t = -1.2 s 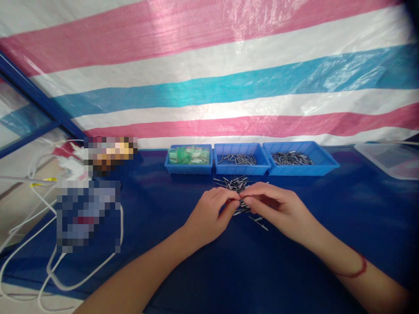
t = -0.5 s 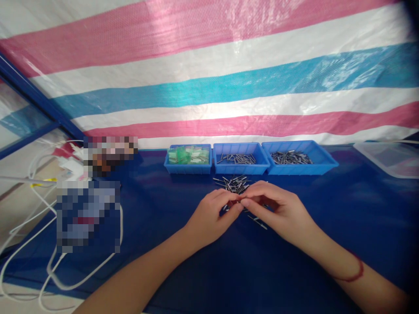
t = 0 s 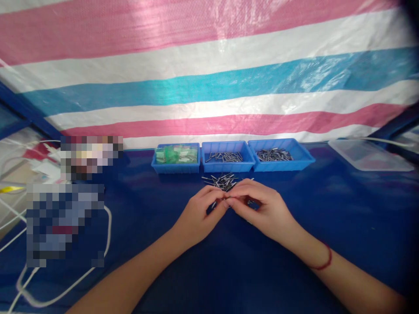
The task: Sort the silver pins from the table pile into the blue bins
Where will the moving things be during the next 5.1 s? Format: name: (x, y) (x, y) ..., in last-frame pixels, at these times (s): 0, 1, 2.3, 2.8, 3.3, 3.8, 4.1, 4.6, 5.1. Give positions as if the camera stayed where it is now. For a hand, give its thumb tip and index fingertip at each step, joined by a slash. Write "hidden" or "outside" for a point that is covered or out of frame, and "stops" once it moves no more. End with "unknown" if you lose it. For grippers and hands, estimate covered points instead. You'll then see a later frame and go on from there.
silver pin: (225, 197) (270, 153) hidden hidden hidden hidden hidden hidden hidden
silver pin: hidden hidden (225, 197) (226, 197) (227, 197) (227, 195) (278, 148) hidden hidden
left hand: (229, 203)/(232, 204) (232, 218)/(230, 198) (223, 199)/(225, 202) (226, 201)/(230, 200) (228, 201)/(231, 200) (226, 202)/(227, 189) (239, 223)/(235, 209) (231, 217)/(228, 216) (223, 198)/(225, 202)
right hand: (231, 202)/(228, 201) (269, 159)/(266, 163) (232, 201)/(226, 198) (231, 200)/(226, 197) (232, 200)/(229, 198) (232, 197)/(229, 200) (276, 158)/(273, 161) (276, 155)/(271, 161) (233, 207)/(226, 197)

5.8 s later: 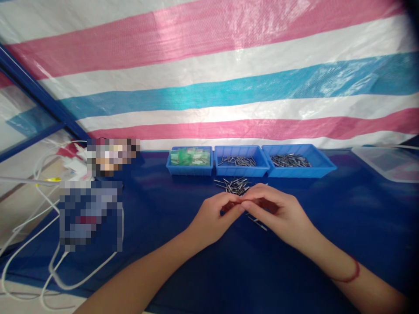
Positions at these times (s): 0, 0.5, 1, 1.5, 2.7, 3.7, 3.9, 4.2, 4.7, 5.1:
silver pin: (241, 201) (242, 201) (235, 199) (295, 154) hidden hidden hidden hidden hidden hidden
left hand: (247, 208)/(247, 208) (247, 207)/(246, 203) (239, 202)/(236, 200) (245, 220)/(244, 197) (219, 215)/(220, 215) (229, 214)/(229, 212) (233, 213)/(233, 211) (240, 214)/(239, 212) (239, 202)/(242, 202) (243, 203)/(245, 205)
right hand: (246, 206)/(242, 204) (248, 203)/(242, 201) (244, 202)/(238, 204) (296, 159)/(289, 161) (252, 189)/(249, 195) (246, 200)/(241, 206) (245, 200)/(241, 204) (246, 200)/(242, 205) (248, 201)/(242, 197) (248, 205)/(244, 200)

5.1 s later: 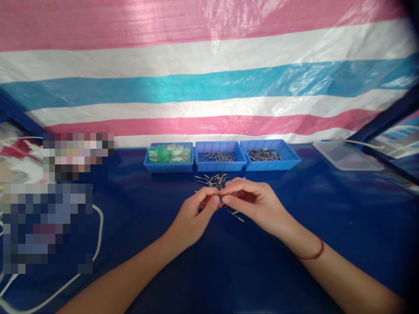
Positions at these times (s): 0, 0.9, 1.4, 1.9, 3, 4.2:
silver pin: hidden hidden (213, 207) (210, 205) (218, 198) (213, 198)
left hand: (220, 199)/(223, 200) (218, 200)/(216, 198) (211, 215)/(206, 203) (205, 207)/(202, 212) (222, 203)/(221, 210) (218, 202)/(215, 197)
right hand: (225, 201)/(221, 196) (221, 200)/(217, 202) (261, 156)/(256, 159) (232, 181)/(231, 185) (221, 199)/(219, 198) (221, 200)/(218, 202)

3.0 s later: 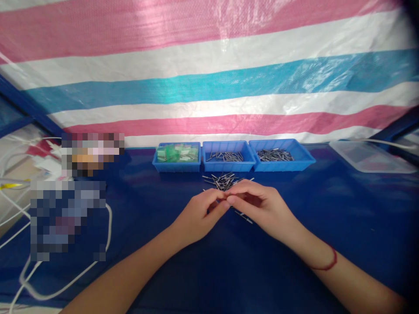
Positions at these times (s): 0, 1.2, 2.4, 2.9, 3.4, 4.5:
silver pin: hidden hidden hidden hidden (228, 207) (226, 195)
left hand: (230, 203)/(229, 210) (227, 202)/(223, 197) (225, 211)/(225, 210) (221, 208)/(228, 204) (222, 208)/(226, 207) (222, 197)/(223, 193)
right hand: (230, 199)/(227, 198) (230, 200)/(226, 202) (261, 166)/(256, 171) (255, 169)/(250, 176) (251, 172)/(247, 179) (229, 198)/(223, 201)

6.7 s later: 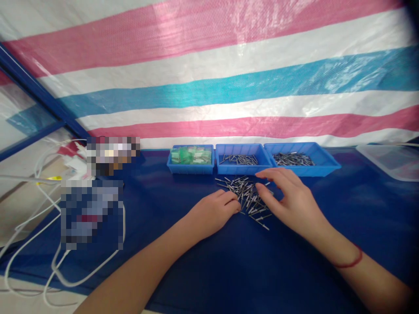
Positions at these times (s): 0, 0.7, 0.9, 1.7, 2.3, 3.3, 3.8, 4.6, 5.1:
silver pin: hidden hidden hidden hidden hidden (231, 215) (241, 202) (243, 201) (237, 200)
left hand: (239, 211)/(239, 212) (243, 202)/(244, 204) (245, 205)/(246, 205) (245, 204)/(245, 203) (242, 204)/(238, 203) (229, 215)/(226, 217) (243, 203)/(240, 211) (249, 208)/(251, 209) (246, 207)/(245, 204)
right hand: (261, 186)/(256, 179) (249, 203)/(242, 200) (248, 203)/(244, 201) (249, 203)/(244, 202) (247, 209)/(240, 210) (289, 164)/(286, 166) (244, 207)/(238, 203) (248, 203)/(246, 203) (250, 206)/(244, 203)

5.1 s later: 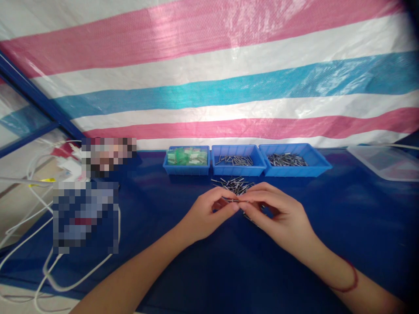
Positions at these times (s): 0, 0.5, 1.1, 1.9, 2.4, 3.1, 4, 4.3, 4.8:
silver pin: hidden hidden hidden hidden (227, 201) (233, 197) (237, 201) (236, 200) (234, 200)
left hand: (240, 207)/(239, 205) (236, 202)/(234, 197) (231, 211)/(235, 202) (226, 206)/(225, 195) (224, 205)/(227, 201) (233, 202)/(237, 189) (240, 208)/(241, 204) (239, 205)/(241, 209) (238, 206)/(235, 204)
right hand: (244, 206)/(238, 204) (245, 195)/(242, 199) (292, 160)/(289, 164) (270, 171)/(266, 175) (253, 184)/(250, 188) (241, 202)/(235, 201) (241, 203)/(238, 204) stops

